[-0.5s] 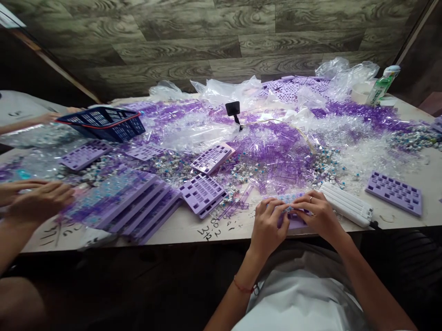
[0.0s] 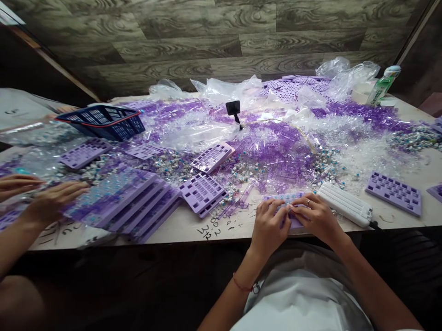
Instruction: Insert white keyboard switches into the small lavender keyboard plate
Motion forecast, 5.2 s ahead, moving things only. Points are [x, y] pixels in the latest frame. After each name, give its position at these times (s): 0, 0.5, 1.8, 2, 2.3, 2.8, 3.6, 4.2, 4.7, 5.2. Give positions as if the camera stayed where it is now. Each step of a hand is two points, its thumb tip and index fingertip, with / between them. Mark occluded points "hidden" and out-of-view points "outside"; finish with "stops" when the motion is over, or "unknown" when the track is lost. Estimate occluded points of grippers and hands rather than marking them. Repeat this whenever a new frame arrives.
left hand: [286, 215]/[291, 210] [286, 215]/[291, 212] [286, 214]/[293, 210] [287, 213]/[293, 209] [290, 215]/[294, 209] [292, 215]/[295, 207] [279, 214]/[280, 205] [274, 214]/[271, 207] [268, 210]/[267, 208] [273, 211]/[278, 204]
right hand: [293, 210]/[289, 212] [294, 212]/[289, 215] [291, 211]/[287, 215] [292, 211]/[285, 215] [294, 214]/[283, 208] [295, 212]/[287, 207] [292, 203]/[279, 192] [292, 206]/[283, 193] unknown

